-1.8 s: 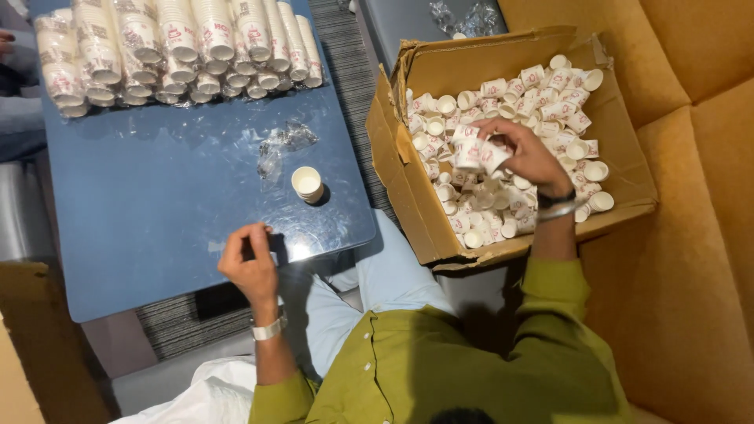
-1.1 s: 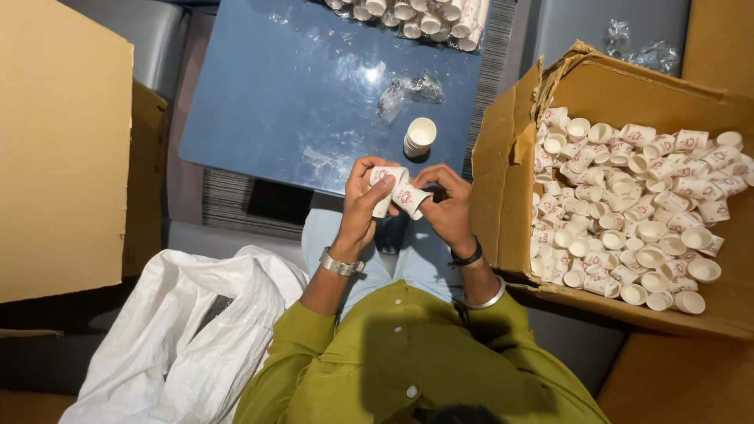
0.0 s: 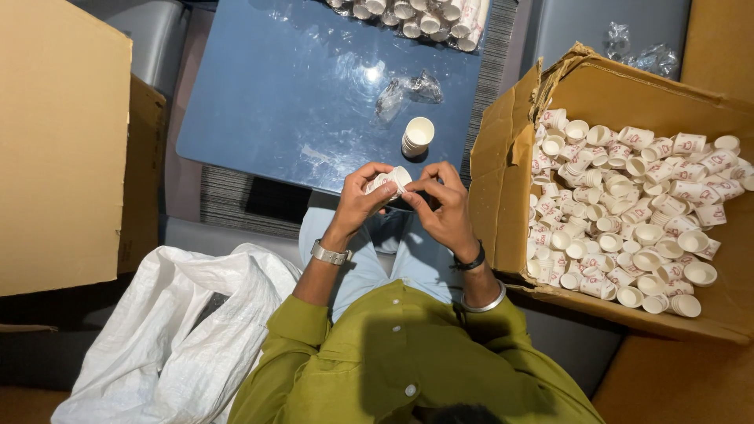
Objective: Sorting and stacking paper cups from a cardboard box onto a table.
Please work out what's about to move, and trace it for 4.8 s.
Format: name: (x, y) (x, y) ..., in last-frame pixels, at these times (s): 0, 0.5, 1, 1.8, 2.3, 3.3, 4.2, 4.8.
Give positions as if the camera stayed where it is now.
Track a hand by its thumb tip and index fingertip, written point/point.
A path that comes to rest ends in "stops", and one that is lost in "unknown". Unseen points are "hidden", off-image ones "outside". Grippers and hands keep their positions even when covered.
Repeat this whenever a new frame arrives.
handful of printed paper cups: (388, 184) (372, 158) (374, 164) (369, 169) (373, 168) (370, 173) stops
left hand: (393, 184)/(396, 173) (370, 147)/(377, 139) (373, 153)/(380, 145) (369, 158)/(378, 144) (373, 161)/(379, 145) (369, 164)/(379, 144) (377, 165)/(388, 146) (374, 164)/(386, 145)
right hand: (403, 195)/(407, 186) (441, 141)/(434, 128) (392, 165)/(393, 150) (427, 160)/(415, 143) (384, 170)/(386, 169) (381, 179)/(381, 174) (432, 138)/(434, 130) (381, 179)/(382, 171)

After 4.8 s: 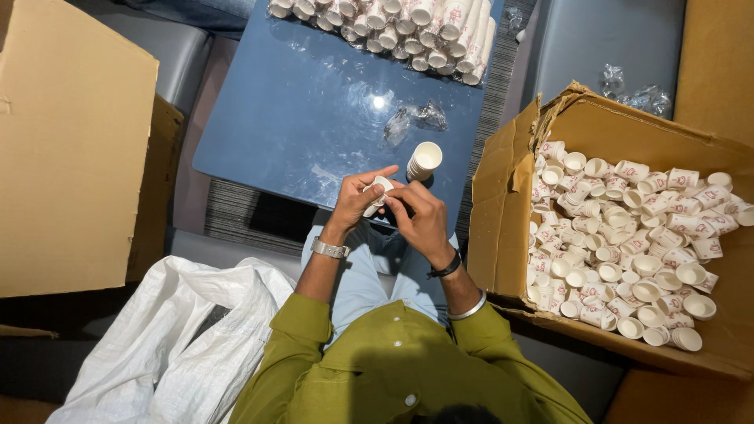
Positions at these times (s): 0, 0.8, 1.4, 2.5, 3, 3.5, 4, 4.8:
left hand: (383, 184)/(393, 167) (379, 183)/(391, 165) (360, 174)/(387, 162) (355, 160)/(383, 161) (364, 152)/(388, 156) (370, 151)/(393, 157) (368, 160)/(392, 165) (369, 166)/(389, 164)
right hand: (389, 199)/(390, 191) (440, 174)/(433, 160) (383, 202)/(382, 196) (496, 202)/(504, 182) (544, 248)/(553, 214) (543, 241)/(558, 219) (536, 253)/(543, 232) (618, 205)/(627, 197)

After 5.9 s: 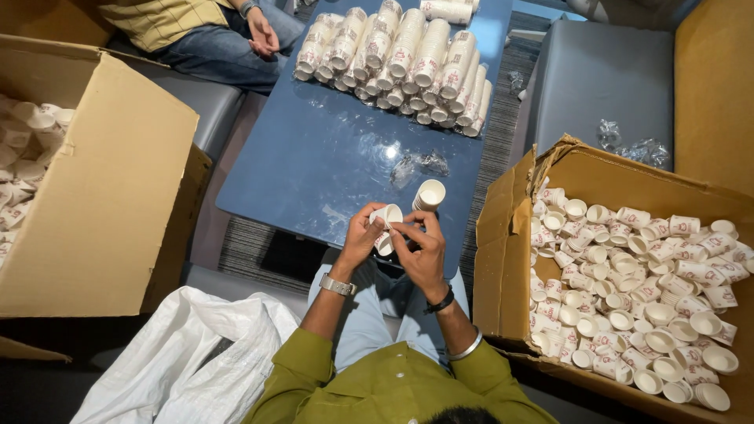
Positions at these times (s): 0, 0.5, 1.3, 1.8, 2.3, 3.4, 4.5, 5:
stack of nested paper cups: (428, 198) (428, 198) (428, 198) (428, 198) (428, 198) (428, 198) (428, 198) (417, 218)
handful of printed paper cups: (386, 227) (379, 224) (380, 228) (375, 235) (371, 240) (378, 232) hidden hidden
left hand: (380, 219)/(390, 209) (367, 212)/(384, 206) (365, 214)/(385, 209) (355, 214)/(385, 215) (350, 209)/(383, 207) (357, 213)/(383, 206) (372, 208)/(386, 199) (411, 220)/(414, 203)
right hand: (393, 232)/(394, 222) (451, 196)/(448, 183) (426, 217)/(425, 195) (391, 242)/(382, 229) (445, 208)/(440, 199) (378, 249)/(382, 240) (440, 193)/(450, 168) (421, 220)/(416, 205)

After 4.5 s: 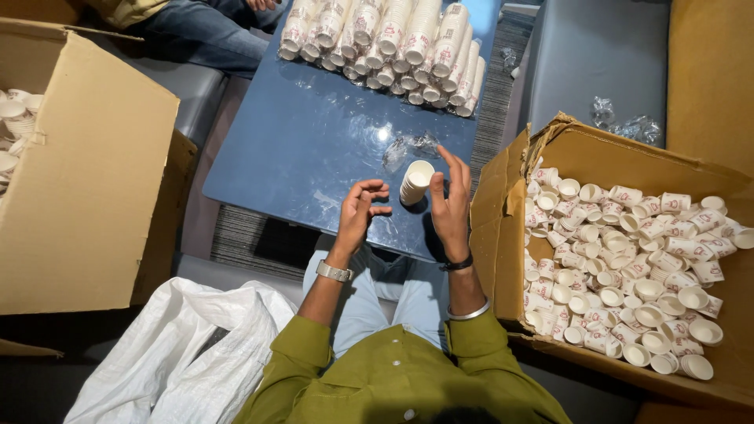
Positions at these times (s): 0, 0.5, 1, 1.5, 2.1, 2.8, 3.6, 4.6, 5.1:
stack of nested paper cups: (416, 183) (414, 202) (419, 210) (428, 209) (435, 146) (444, 131) (412, 138) (426, 146) (436, 241)
clear plastic sleeve: (409, 147) (409, 147) (409, 147) (409, 147) (400, 155) (397, 137) (398, 186) (401, 184) (418, 179)
left hand: (365, 191)/(380, 182) (406, 202)/(408, 185) (367, 219)/(358, 198) (395, 180)/(372, 153) (391, 195)/(389, 186) (387, 162)/(387, 153) (394, 199)/(381, 183) (380, 182)/(378, 181) (397, 196)/(391, 190)
right hand: (434, 174)/(444, 148) (415, 202)/(411, 187) (424, 216)/(417, 198) (435, 219)/(432, 195) (442, 148)/(439, 134) (457, 133)/(451, 115) (432, 135)/(417, 126) (444, 147)/(429, 135) (443, 257)/(435, 240)

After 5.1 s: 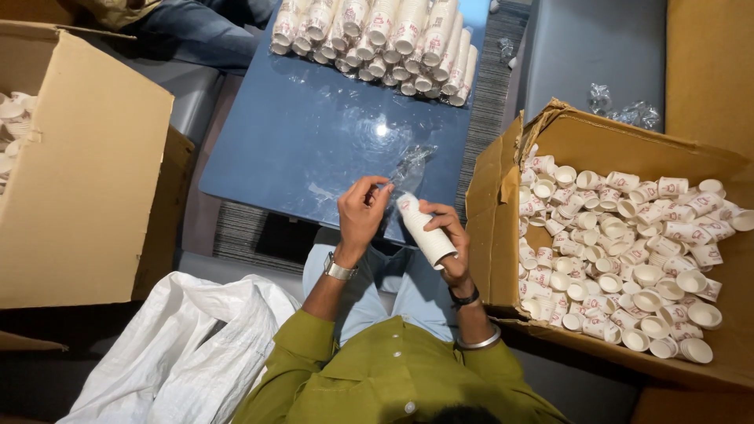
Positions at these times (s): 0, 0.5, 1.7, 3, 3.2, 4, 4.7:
stack of nested paper cups: (426, 231) (437, 240) (434, 227) (425, 219) (424, 216) (414, 208) (412, 200)
clear plastic sleeve: (409, 168) (445, 193) (384, 164) (379, 163) (371, 165) (382, 159) (390, 165)
left hand: (389, 187)/(384, 181) (412, 201)/(412, 196) (398, 203)/(399, 196) (387, 203)/(385, 192) (388, 210)/(392, 198) (391, 219)/(405, 206) (398, 234)/(419, 216)
right hand: (435, 247)/(428, 230) (460, 255)/(445, 236) (452, 241)/(442, 221) (441, 223)/(438, 210) (437, 225)/(431, 202) (416, 228)/(420, 189) (425, 216)/(425, 199)

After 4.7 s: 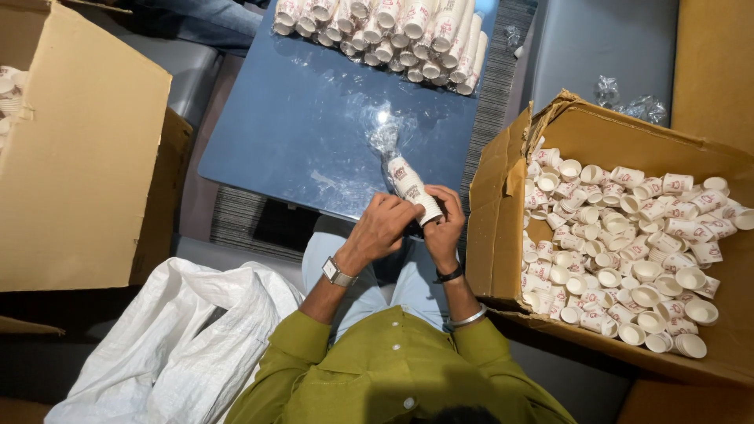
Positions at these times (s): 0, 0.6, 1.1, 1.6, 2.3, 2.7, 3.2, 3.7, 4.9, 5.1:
stack of nested paper cups: (413, 192) (386, 198) (409, 190) (406, 183) (407, 184) (394, 181) (405, 187) (405, 186) outside outside
clear plastic sleeve: (392, 155) (368, 179) (403, 176) (403, 176) (414, 192) (396, 172) (408, 183) (405, 186) outside outside
left hand: (398, 227)/(421, 209) (411, 227)/(423, 214) (420, 225)/(398, 191) (406, 219)/(397, 218) (410, 228)/(393, 180) (408, 201)/(395, 177) (409, 206)/(400, 168) (406, 206)/(399, 166) outside outside
right hand: (426, 209)/(427, 191) (397, 226)/(397, 198) (425, 208)/(432, 197) (425, 207)/(422, 192) (423, 198)/(435, 195) (447, 186)/(441, 164) (407, 191)/(419, 181) (396, 189)/(411, 186) (401, 191)/(406, 189) (401, 191)/(406, 190)

